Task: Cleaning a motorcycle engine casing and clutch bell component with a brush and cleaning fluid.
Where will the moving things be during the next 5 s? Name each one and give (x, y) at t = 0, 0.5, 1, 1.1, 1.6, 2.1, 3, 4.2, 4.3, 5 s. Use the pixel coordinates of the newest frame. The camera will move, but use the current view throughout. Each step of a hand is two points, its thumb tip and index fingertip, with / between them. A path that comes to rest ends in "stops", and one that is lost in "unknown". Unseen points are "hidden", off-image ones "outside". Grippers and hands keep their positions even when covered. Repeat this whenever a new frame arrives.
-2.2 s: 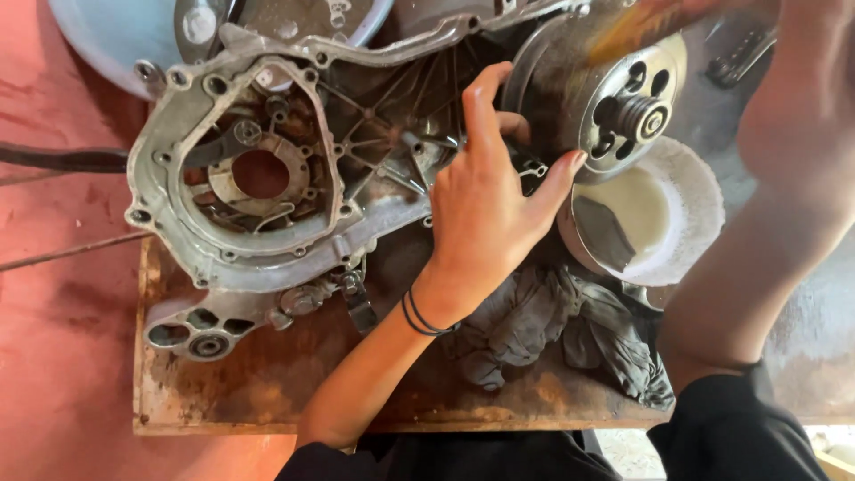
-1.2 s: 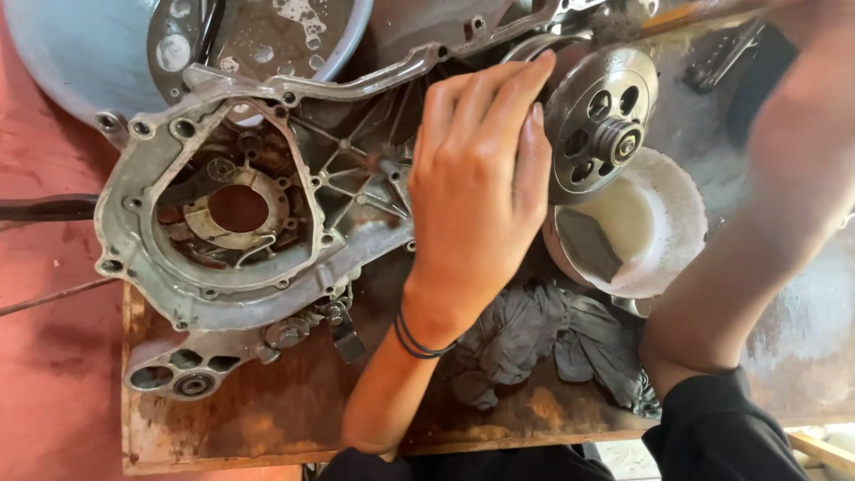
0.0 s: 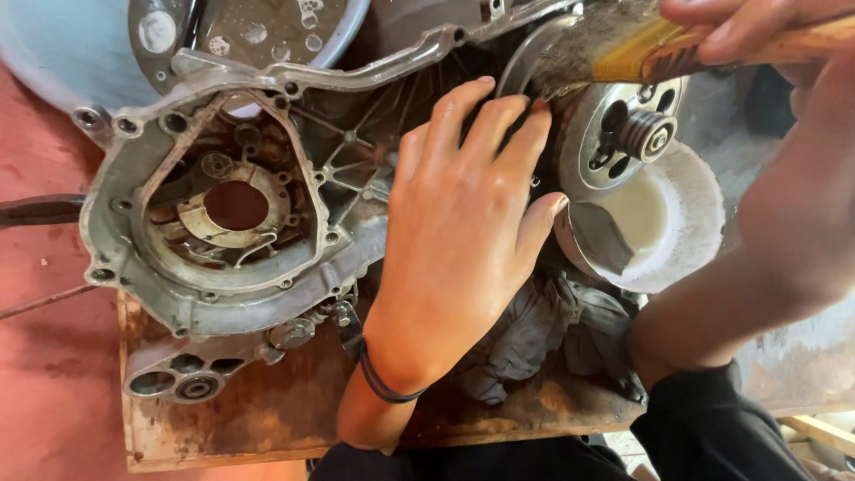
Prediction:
wooden paintbrush with red tip: (675, 48) hidden hidden hidden (733, 146) (738, 145) (676, 159) (703, 131) (679, 95) (702, 94)
round metal clutch bell: (617, 114) (616, 104) (624, 109) (626, 103) (634, 95) (623, 88) (614, 91) (625, 99) (626, 93) (617, 98)
left hand: (558, 201)/(539, 107) (542, 228)/(530, 93) (553, 240)/(552, 74) (561, 238)/(561, 68) (561, 227)/(527, 91) (569, 210)/(524, 76) (561, 241)/(521, 102) (568, 241)/(538, 106) (564, 240)/(534, 109) (555, 244)/(537, 98)
right hand: (799, 38)/(766, 20) (812, 22)/(737, 57) unknown

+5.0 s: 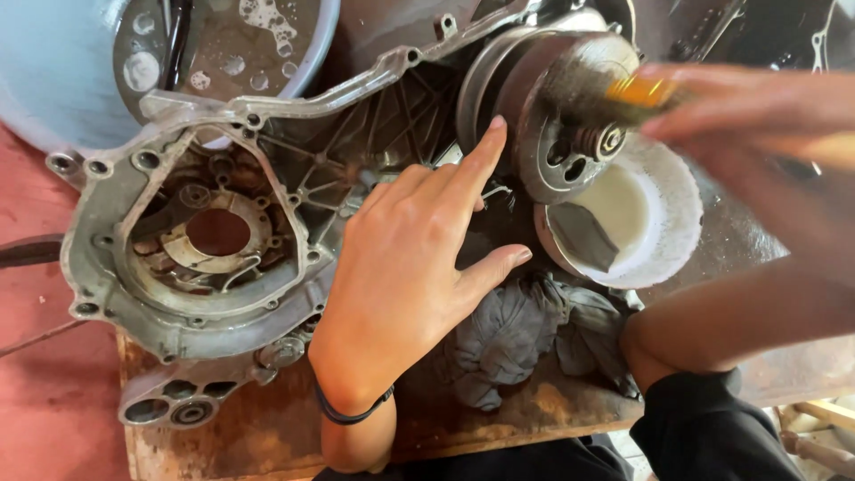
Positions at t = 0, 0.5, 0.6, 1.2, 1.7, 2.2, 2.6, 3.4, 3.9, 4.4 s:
wooden paintbrush with red tip: (668, 96) (663, 89) (686, 59) (678, 70) (671, 106) (640, 144) (654, 101) (681, 37) (702, 71) (653, 127)
left hand: (527, 259)/(494, 118) (526, 260)/(492, 113) (529, 260)/(497, 104) (530, 258)/(505, 100) (527, 259)/(500, 93) (523, 262)/(496, 92) (527, 260)/(502, 97) (526, 260)/(502, 92) (526, 273)/(503, 95) (516, 273)/(507, 106)
right hand: (679, 149)/(648, 144) (679, 161)/(645, 123) (688, 127)/(668, 77) (691, 172)/(646, 152) (687, 165)/(663, 155) (644, 191)/(601, 181) (672, 224)/(630, 166) (659, 200)/(627, 166) (690, 163)/(656, 127) (647, 164)/(633, 133)

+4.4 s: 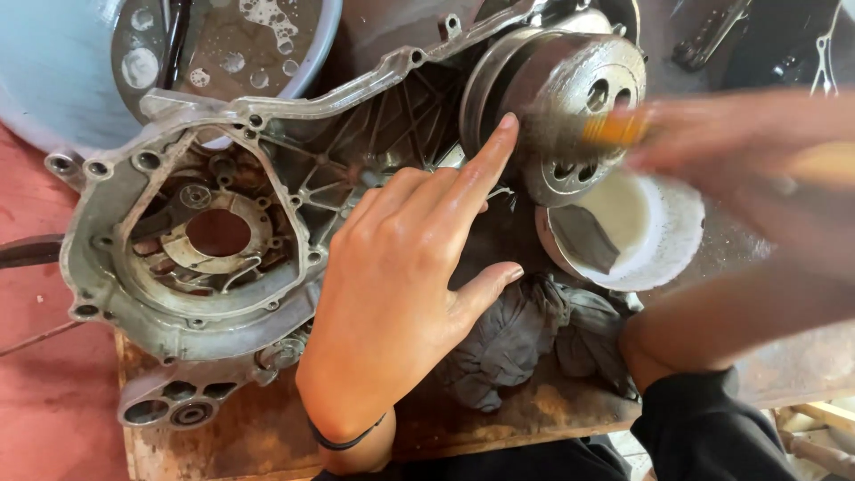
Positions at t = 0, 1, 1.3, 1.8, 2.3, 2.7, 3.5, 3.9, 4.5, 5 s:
wooden paintbrush with red tip: (648, 131) (713, 103) (734, 117) (644, 316) (727, 281) (715, 273) (662, 324) (684, 287) (625, 293) (663, 270)
left hand: (513, 276)/(504, 112) (524, 265)/(514, 119) (544, 254)/(544, 119) (449, 322)/(450, 260) (317, 335)/(317, 313) (351, 321)/(350, 301) (355, 333)/(373, 310) (357, 331)/(374, 311) (365, 333)/(385, 313) (361, 335)/(382, 315)
right hand: (643, 167)/(628, 136) (747, 122)/(716, 83) (756, 130)/(727, 124) (619, 266)/(625, 234) (658, 242)/(667, 225) (672, 223)/(683, 202) (626, 265)/(633, 249) (644, 261)/(643, 240) (577, 251)/(591, 215) (618, 229)/(632, 191)

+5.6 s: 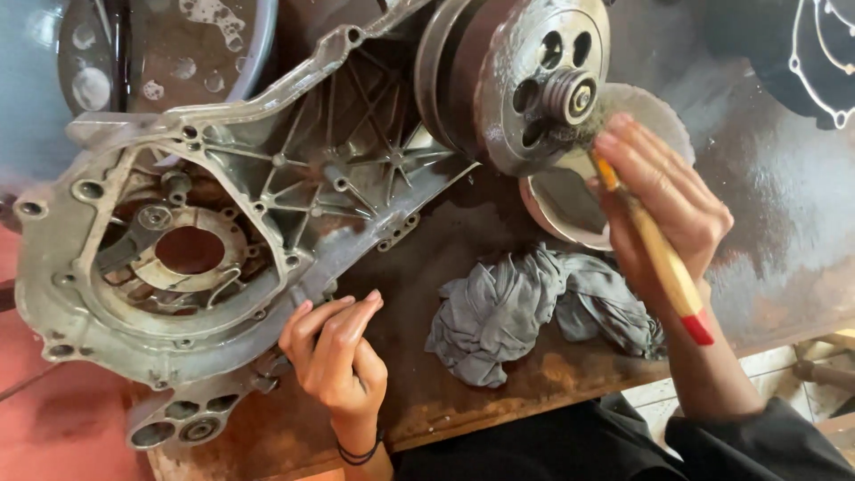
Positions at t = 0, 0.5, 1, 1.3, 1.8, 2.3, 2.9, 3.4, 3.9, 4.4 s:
wooden paintbrush with red tip: (641, 224) (601, 284) (674, 204) (674, 211) (616, 283) (674, 226) (668, 218) (609, 291) (640, 243) (633, 263)
right hand: (583, 189)/(589, 160) (573, 210)/(573, 194) (604, 171)/(609, 145) (609, 165)/(612, 143) (593, 206)/(588, 190) (604, 191)/(608, 168) (604, 176)/(611, 149) (574, 206)/(572, 180) (588, 198)/(598, 165) (592, 192)/(601, 161)

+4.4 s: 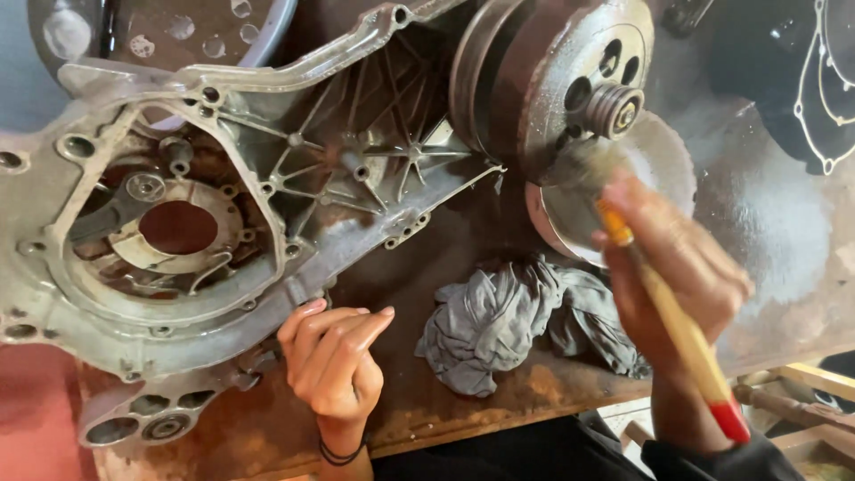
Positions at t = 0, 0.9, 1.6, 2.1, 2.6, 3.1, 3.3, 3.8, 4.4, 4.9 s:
wooden paintbrush with red tip: (652, 283) (624, 324) (692, 245) (615, 304) (663, 274) (683, 253) (641, 303) (693, 269) (704, 220) (639, 288)
right hand: (615, 208)/(630, 178) (584, 234)/(586, 212) (627, 197)/(643, 174) (587, 228)/(598, 204) (606, 217)/(618, 189) (622, 209)/(622, 185) (606, 233)/(609, 208) (625, 218)/(632, 193) (637, 187)/(653, 161) (601, 215)/(606, 197)

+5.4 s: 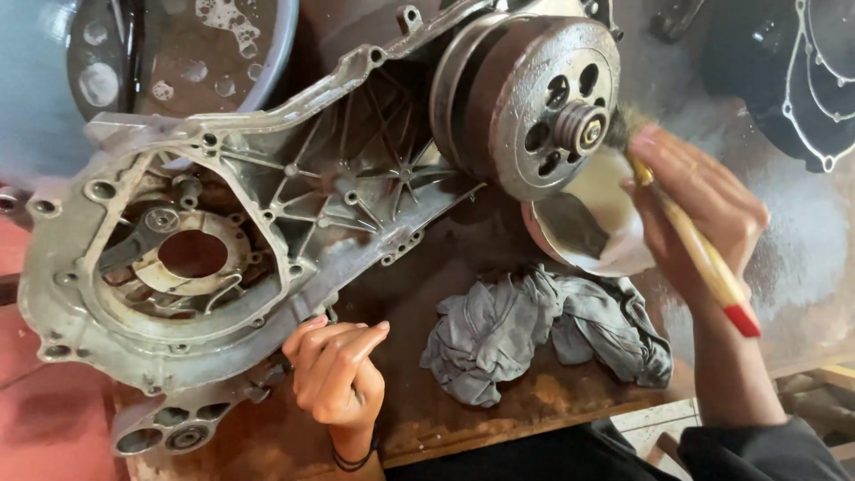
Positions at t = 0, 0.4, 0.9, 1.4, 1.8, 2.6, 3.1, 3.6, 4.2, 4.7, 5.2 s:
wooden paintbrush with red tip: (681, 224) (720, 213) (651, 297) (740, 199) (716, 224) (643, 304) (683, 250) (648, 307) (686, 265) (720, 273) (626, 323)
right hand: (615, 186)/(631, 154) (657, 179)/(669, 153) (622, 210)/(627, 188) (653, 195)/(668, 170) (650, 197)/(659, 167) (615, 228)/(627, 205) (630, 214)/(645, 187) (615, 236)/(623, 215) (632, 217)/(637, 195) (646, 213)/(657, 186) (578, 264)/(577, 242)

